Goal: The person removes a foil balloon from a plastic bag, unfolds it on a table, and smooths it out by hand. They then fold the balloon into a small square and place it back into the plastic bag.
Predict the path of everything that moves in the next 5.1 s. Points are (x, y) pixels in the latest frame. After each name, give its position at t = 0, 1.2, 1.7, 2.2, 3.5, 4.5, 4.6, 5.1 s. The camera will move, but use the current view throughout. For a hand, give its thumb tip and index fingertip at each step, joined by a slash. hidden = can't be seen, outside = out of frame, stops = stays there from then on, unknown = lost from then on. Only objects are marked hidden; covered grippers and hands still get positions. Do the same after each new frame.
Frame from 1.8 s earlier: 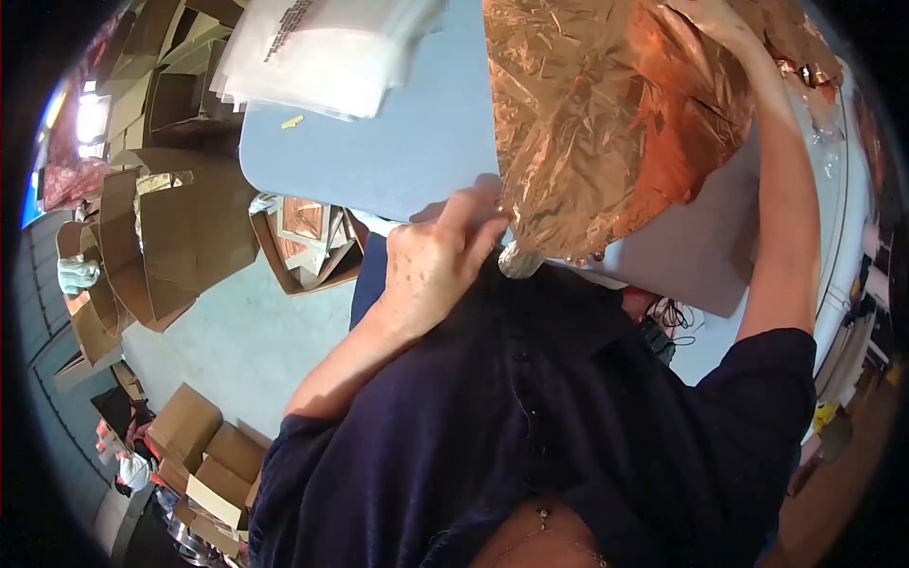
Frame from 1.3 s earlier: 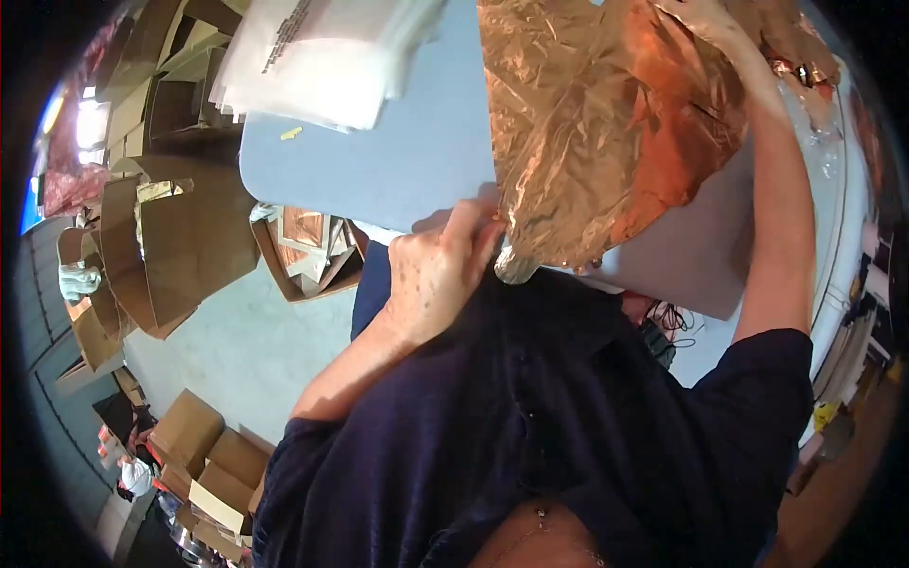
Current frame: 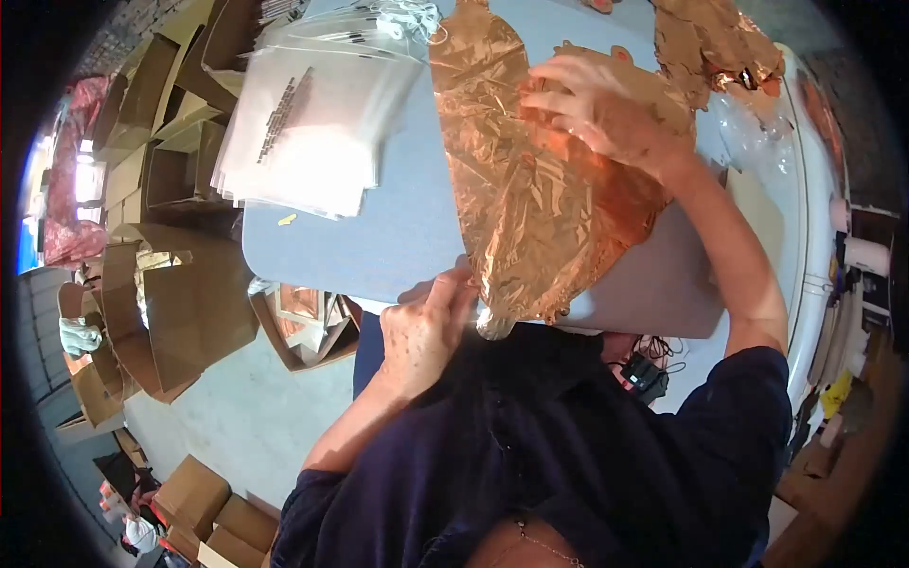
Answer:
copper foil balloon: (547, 177) (545, 174) (544, 177) (548, 171) (589, 178) stops
left hand: (469, 292)/(462, 275) (468, 291)/(462, 272) (469, 297)/(460, 276) (439, 171)/(424, 143) (598, 133)/(577, 75) (543, 115)/(556, 79) (543, 118)/(557, 81) (542, 127)/(554, 85)
right hand: (558, 116)/(534, 99) (545, 133)/(549, 82) (550, 127)/(551, 80) (526, 200)/(554, 140) (514, 209)/(539, 165) (515, 208)/(543, 158) stops

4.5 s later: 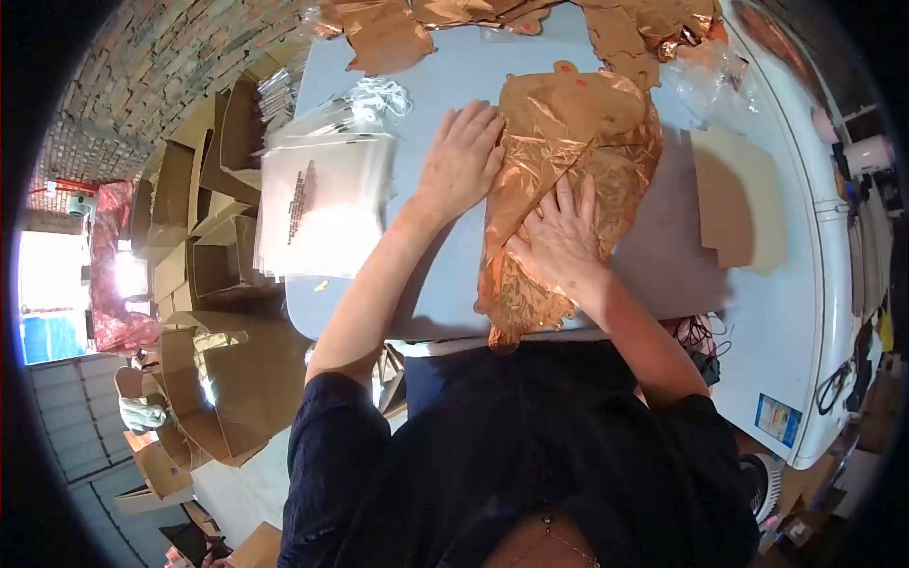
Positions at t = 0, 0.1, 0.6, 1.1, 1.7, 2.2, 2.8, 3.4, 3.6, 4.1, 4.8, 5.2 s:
left hand: (500, 149)/(502, 115) (503, 152)/(504, 115) (505, 159)/(504, 119) (508, 160)/(503, 119) (511, 165)/(514, 119) (490, 262)/(516, 224) (509, 278)/(529, 212) (549, 264)/(559, 202) (550, 263)/(560, 202) (550, 265)/(559, 200) (547, 210)/(535, 152) (496, 122)/(488, 106)
right hand: (503, 236)/(516, 185) (503, 235)/(516, 187) (503, 234)/(516, 185) (553, 175)/(556, 157) (521, 122)/(501, 95) (511, 125)/(506, 91) (492, 137)/(493, 95) (514, 103)/(517, 64) (499, 135)/(490, 97) (588, 354)/(575, 350) (618, 300)/(621, 304) (620, 309)/(624, 312)

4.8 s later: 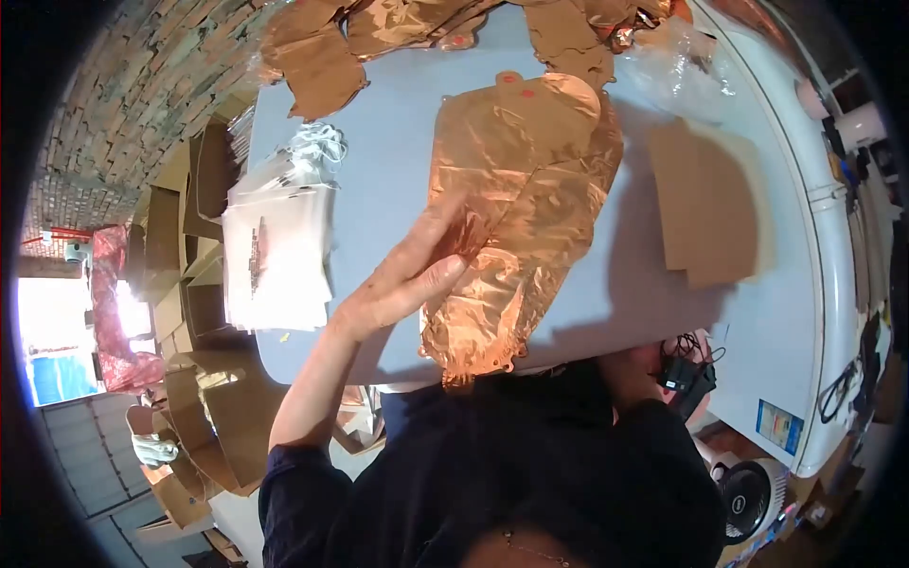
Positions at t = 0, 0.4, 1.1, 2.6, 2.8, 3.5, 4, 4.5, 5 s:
copper foil balloon: (508, 213) (506, 210) (509, 215) (467, 223) (467, 223) (476, 219) (469, 224) (471, 223) (469, 231)
left hand: (461, 262)/(456, 191) (422, 159)/(415, 141) (449, 130)/(418, 128) (384, 233)/(375, 221) (390, 230)/(379, 207) (422, 229)/(392, 188) (436, 233)/(396, 184) (436, 232)/(402, 188) (445, 248)/(414, 200)
right hand: (602, 313)/(606, 315) (605, 321)/(610, 324) (594, 353)/(601, 342) (537, 228)/(530, 188) (535, 221)/(532, 176) (529, 196)/(545, 148) (466, 224)/(446, 180) (412, 187)/(388, 164) (417, 180)/(398, 154)

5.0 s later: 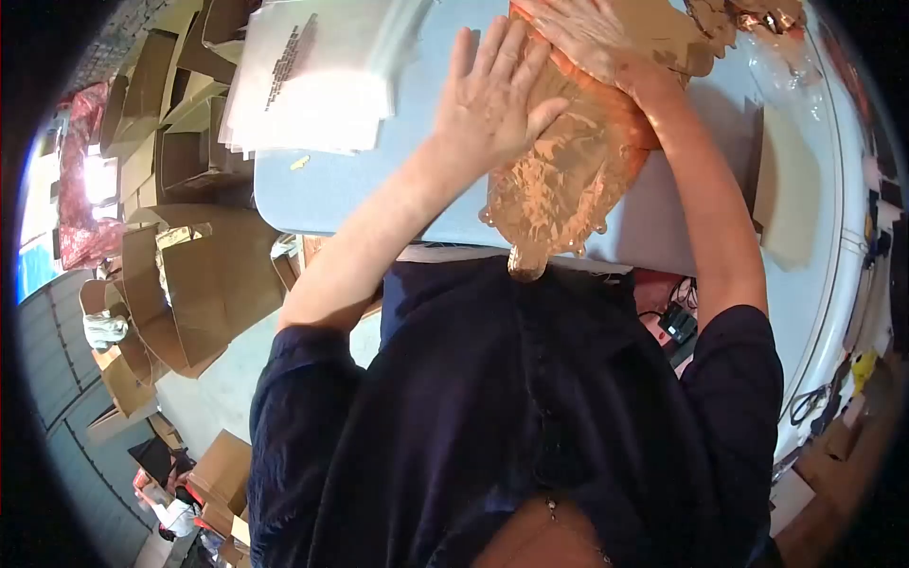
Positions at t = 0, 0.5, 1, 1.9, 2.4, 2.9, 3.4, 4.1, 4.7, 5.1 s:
copper foil balloon: (575, 99) (595, 98) (597, 97) (588, 106) (584, 106) (582, 106) (581, 104) (587, 105) (602, 93) (600, 92)
left hand: (560, 102)/(546, 40) (617, 95)/(610, 11) (618, 84)/(608, 12) (598, 56)/(575, 6) (596, 55)/(575, 7) (595, 52)/(574, 6) (594, 54)/(574, 6) (615, 52)/(600, 7) (585, 53)/(581, 3) (592, 71)/(584, 14)
right hand: (538, 27)/outside (532, 55)/(509, 2) (590, 27)/outside (512, 229)/(499, 204) (518, 248)/(505, 209) (512, 245)/(495, 199) (521, 248)/(510, 209) (510, 248)/(496, 210) (514, 248)/(501, 210) (611, 162)/(622, 128)

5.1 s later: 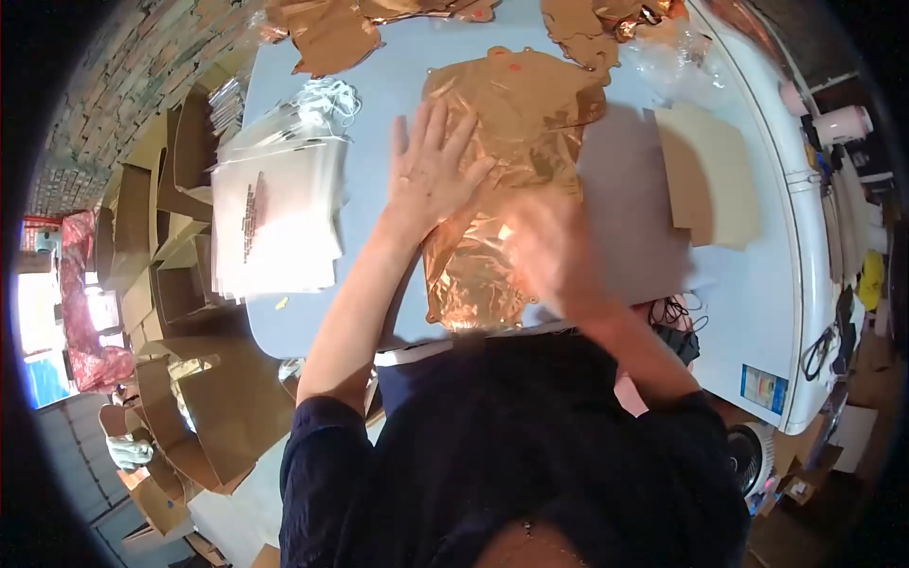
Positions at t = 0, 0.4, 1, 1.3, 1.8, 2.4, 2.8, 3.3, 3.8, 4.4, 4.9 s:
copper foil balloon: (500, 177) (502, 179) (499, 178) (501, 180) (501, 181) (496, 187) (488, 187) (474, 186) stops
left hand: (488, 162)/(466, 112) (487, 164)/(465, 111) (490, 161)/(471, 110) (489, 162)/(472, 110) (488, 164)/(469, 110) (490, 162)/(469, 110) (487, 163)/(468, 113) (469, 174)/(461, 119) (474, 163)/(469, 116) (482, 161)/(471, 111) (459, 171)/(464, 113)
right hand: (516, 242)/(512, 213) (571, 100)/(595, 102) (558, 61)/(557, 62) (566, 71)/(576, 54) (562, 96)/(575, 100) (548, 132)/(550, 110) (516, 130)/(519, 93) (483, 147)/(495, 95) (509, 146)/(524, 105) (506, 205)/(520, 155) (493, 205)/(495, 151)

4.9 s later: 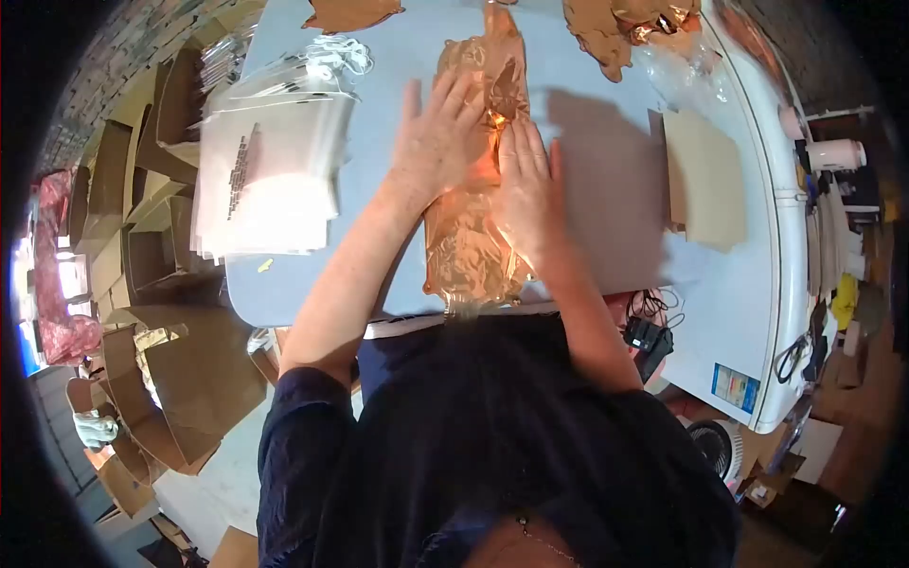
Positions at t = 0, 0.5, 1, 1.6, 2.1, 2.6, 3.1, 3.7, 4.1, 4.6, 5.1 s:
copper foil balloon: (479, 163) (479, 165) (480, 163) (475, 165) (478, 166) (476, 165) (476, 167) (482, 162) (487, 162) (498, 159) (507, 157)
left hand: (466, 143)/(481, 86) (471, 147)/(471, 93) (469, 142)/(470, 96) (468, 91)/(458, 62) (433, 46)/(437, 27) (435, 89)/(437, 73) (466, 142)/(464, 121) (470, 142)/(473, 121) stops
right hand: (497, 181)/(508, 127) (474, 153)/(497, 105) (484, 111)/(506, 73) (488, 110)/(505, 74) (484, 112)/(506, 74) (481, 111)/(520, 70) (524, 97)/(550, 45) (518, 127)/(522, 115) (509, 131)/(519, 96) (530, 83)/(547, 59) (565, 77)/(587, 73)

